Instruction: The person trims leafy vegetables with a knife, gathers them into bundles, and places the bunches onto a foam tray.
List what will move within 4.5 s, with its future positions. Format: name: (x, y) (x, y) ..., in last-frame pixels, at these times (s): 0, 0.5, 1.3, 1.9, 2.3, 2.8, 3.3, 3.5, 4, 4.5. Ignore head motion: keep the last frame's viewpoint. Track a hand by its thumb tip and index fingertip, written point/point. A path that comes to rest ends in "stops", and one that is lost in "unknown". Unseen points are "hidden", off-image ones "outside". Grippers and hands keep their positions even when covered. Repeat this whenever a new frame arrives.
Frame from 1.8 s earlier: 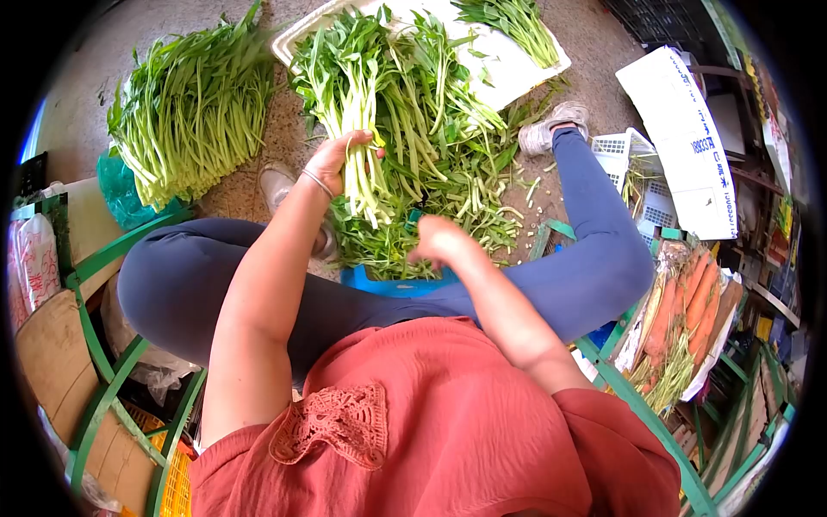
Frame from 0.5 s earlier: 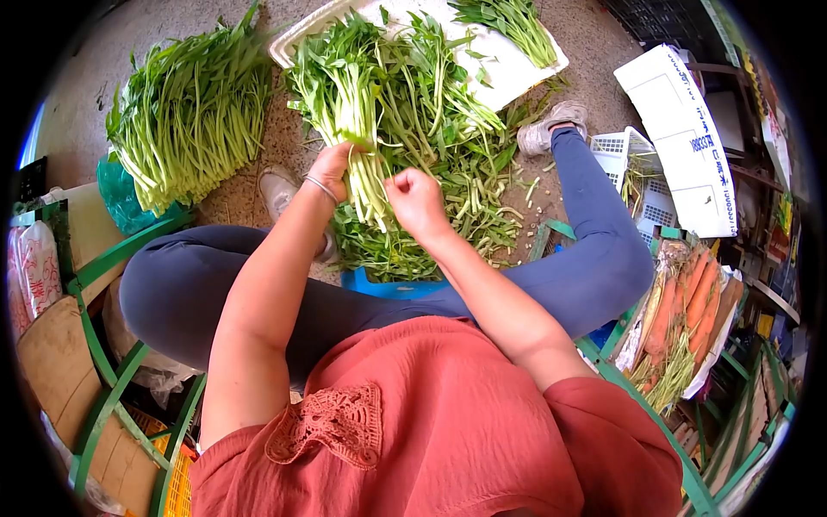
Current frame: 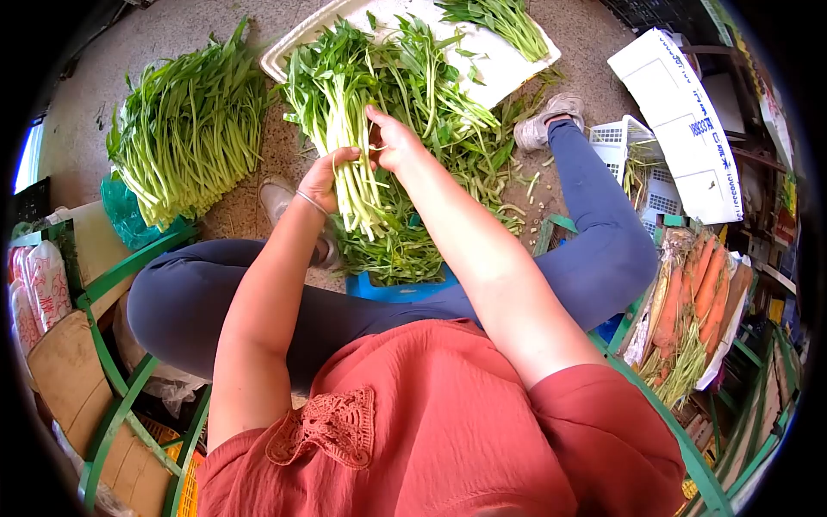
large bunch of water spinach: (341, 124) (338, 122) (333, 125) (343, 124) (337, 125) (339, 128) (335, 128) (325, 125) (306, 112) (339, 129)
left hand: (356, 150)/(367, 149) (353, 147)/(366, 143) (348, 149)/(367, 143) (354, 156)/(372, 149) (347, 153)/(366, 144) (350, 155)/(368, 148) (351, 155)/(368, 148) (346, 146)/(353, 139) (329, 136)/(332, 117) (357, 157)/(373, 148)
right hand: (370, 101)/(356, 113) (412, 256)/(413, 242) (382, 162)/(379, 171) (377, 153)/(385, 151) (382, 111)/(366, 140) (367, 122)/(356, 126) (371, 166)/(369, 168) (398, 236)/(405, 236) (415, 129)/(421, 127) (377, 159)/(375, 164)

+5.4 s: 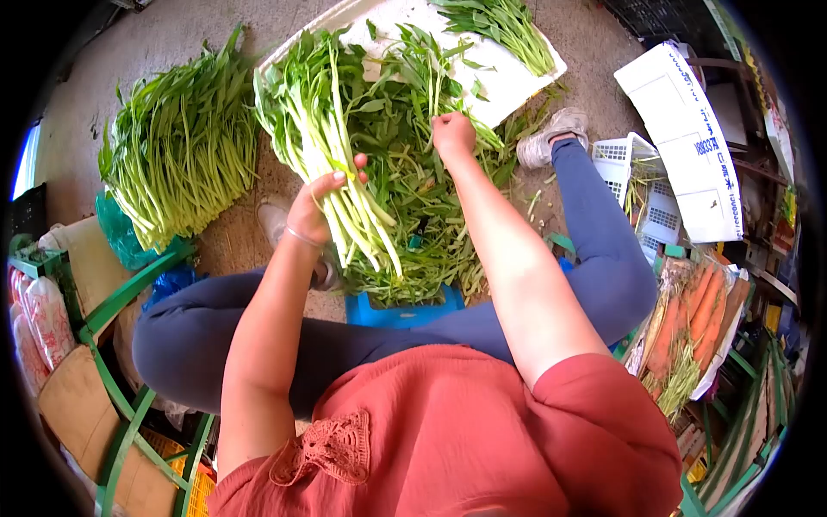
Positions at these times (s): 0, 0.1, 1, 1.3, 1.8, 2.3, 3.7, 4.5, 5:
large bunch of water spinach: (323, 142) (322, 138) (345, 148) (348, 157) (411, 142) (372, 145) (372, 172) (376, 167) (338, 151)
left hand: (342, 177)/(354, 155) (343, 173)/(353, 155) (356, 184)/(374, 173) (367, 193)/(377, 181) (372, 208)/(363, 165) (348, 205)/(343, 187) (345, 211)/(346, 185) (337, 207)/(340, 187) (364, 180)/(381, 163)
right hand: (429, 117)/(437, 123) (429, 107)/(439, 113) (375, 175)/(376, 169) (384, 185)/(395, 181) (453, 143)/(403, 132) (435, 164)/(401, 182) (377, 156)/(380, 158) (457, 105)/(459, 112) (435, 182)/(416, 194)

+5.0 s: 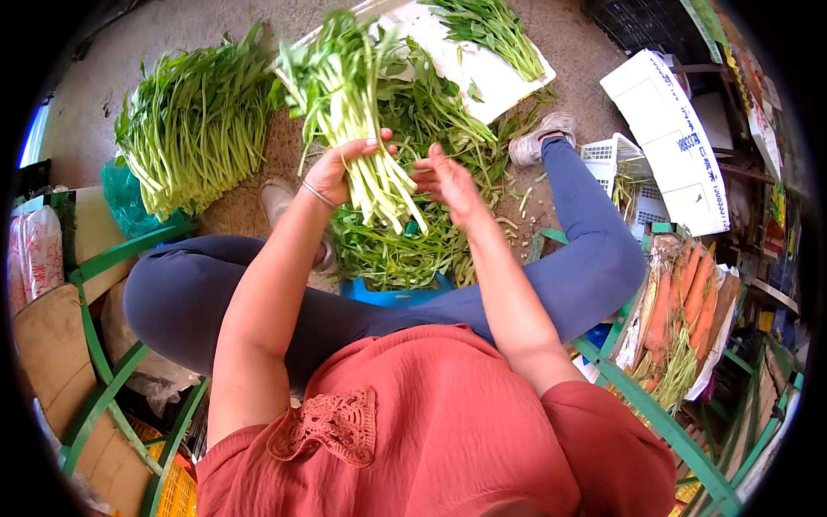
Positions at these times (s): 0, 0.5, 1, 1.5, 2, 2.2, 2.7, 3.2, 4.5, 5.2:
large bunch of water spinach: (351, 119) (358, 122) (341, 111) (381, 102) (399, 104) (408, 109) (407, 114) (406, 107) (409, 97) (479, 18)
small knife with teal handle: (412, 226) (412, 226) (412, 226) (424, 224) (469, 188) (469, 165) (425, 213) (411, 217) (420, 242) (420, 242)
left hand: (373, 143)/(388, 134) (371, 153)/(389, 143) (346, 101)/(360, 93) (380, 74)/(388, 72) (444, 91)/(446, 91) (460, 105)/(452, 102) (451, 125)/(446, 118) (451, 130)/(449, 119) (438, 178)/(420, 147) (422, 179)/(411, 168)
right hand: (436, 148)/(417, 169) (378, 154)/(371, 167) (449, 143)/(443, 165) (417, 218)/(422, 230) (460, 187)/(462, 184) (462, 170)/(464, 174) (405, 207)/(402, 220) (406, 226)/(403, 235) (401, 148)/(405, 129) (485, 51)/(499, 40)

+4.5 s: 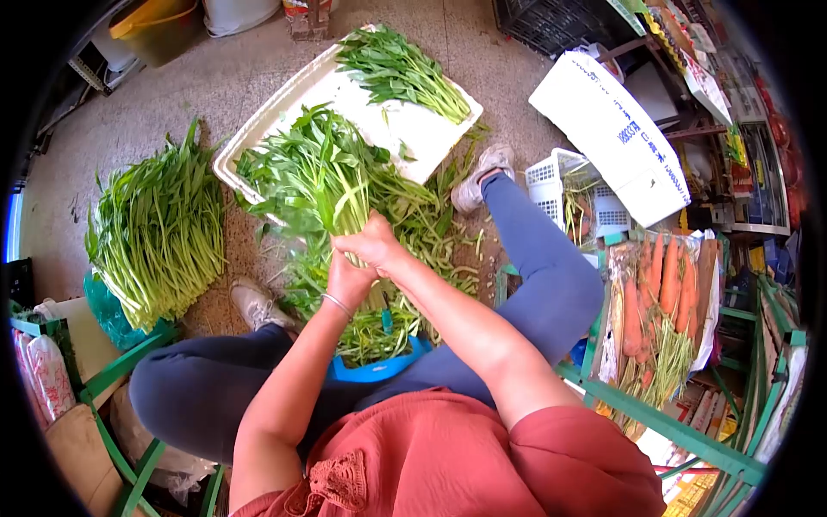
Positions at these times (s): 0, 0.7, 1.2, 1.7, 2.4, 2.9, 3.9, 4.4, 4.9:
large bunch of water spinach: (336, 187) (396, 75) (405, 88) (406, 96) stops
small bunch of water spinach: hidden hidden hidden (363, 182) (357, 227) (371, 225) (322, 271) stops
left hand: (379, 259)/(357, 234) (369, 259)/(358, 248) (364, 266)/(354, 257) (350, 254)/(347, 245) (360, 286)/(357, 279) (294, 291)/(300, 288) (336, 289)/(341, 291) (316, 271)/(340, 261) (333, 294)/(340, 281)
right hand: (339, 240)/(340, 219) (407, 108)/(419, 91) (414, 104)/(435, 83) (370, 207)/(372, 209) (366, 245)/(363, 249) (375, 258)/(362, 258) (334, 209)/(325, 206) (405, 153)/(410, 158) (331, 284)/(329, 281)

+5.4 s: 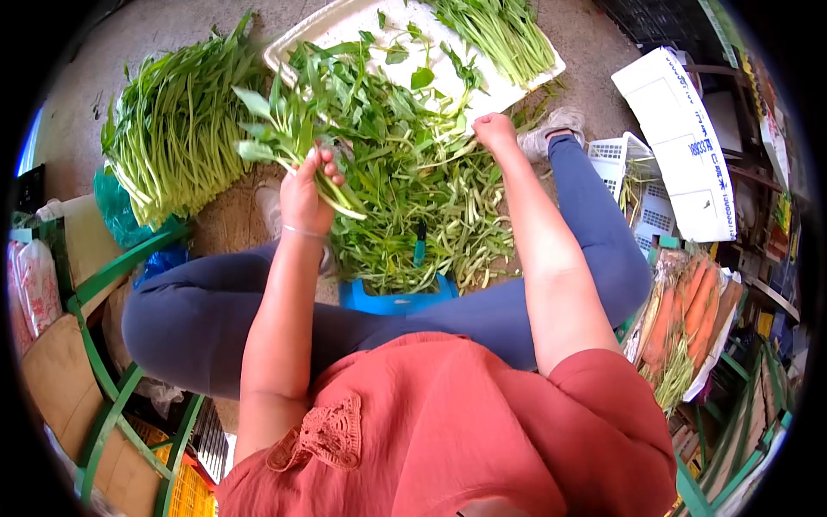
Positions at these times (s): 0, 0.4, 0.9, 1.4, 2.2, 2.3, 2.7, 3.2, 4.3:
small bunch of water spinach: (295, 149) (292, 151) (277, 156) (264, 155) (222, 180) (226, 182) (242, 168) (229, 175) (324, 160)
left hand: (313, 151)/(317, 152) (311, 153)/(311, 150) (295, 159)/(292, 153) (284, 156)/(282, 153) (231, 170)/(234, 167) (237, 168)/(240, 165) (256, 155)/(254, 156) (252, 155)/(251, 156) (357, 172)/(345, 157)
right hand: (472, 125)/(473, 127) (419, 110)/(437, 95) (393, 94)/(397, 99) (320, 81)/(338, 60) (379, 293)/(358, 272) (358, 216)/(360, 214) (353, 213)/(358, 212) (372, 267)/(391, 253) (371, 201)/(378, 207)

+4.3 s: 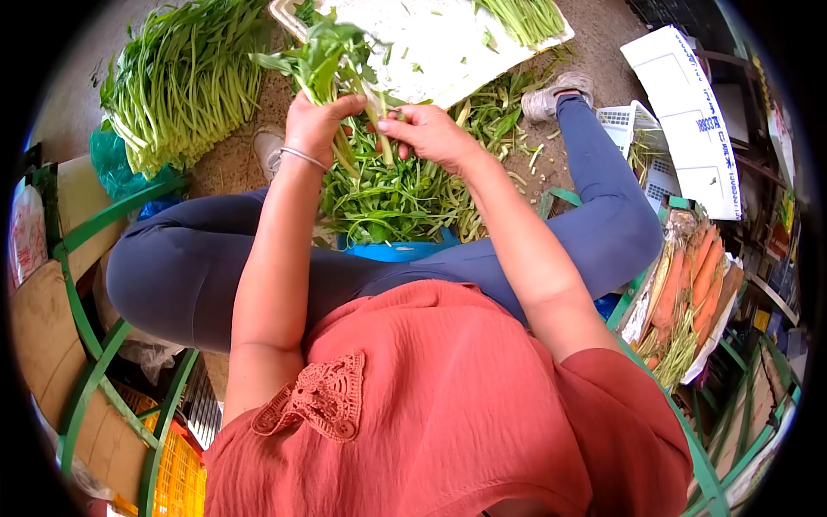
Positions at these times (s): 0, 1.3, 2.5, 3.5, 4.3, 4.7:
small knife with teal handle: hidden hidden hidden (407, 121) (449, 54) (389, 142)
small bunch of water spinach: (329, 88) (297, 94) (263, 102) (269, 101) (272, 95) (287, 106)
left hand: (364, 100)/(351, 87) (300, 88)/(311, 82) (286, 89)/(279, 94) (294, 89)/(285, 92) (301, 83)/(293, 87) (292, 87)/(302, 83)
right hand: (377, 130)/(383, 138) (418, 203)/(426, 204) (307, 10)/(297, 1) (410, 111)/(395, 103) (446, 59)/(449, 43) (381, 167)/(374, 167)

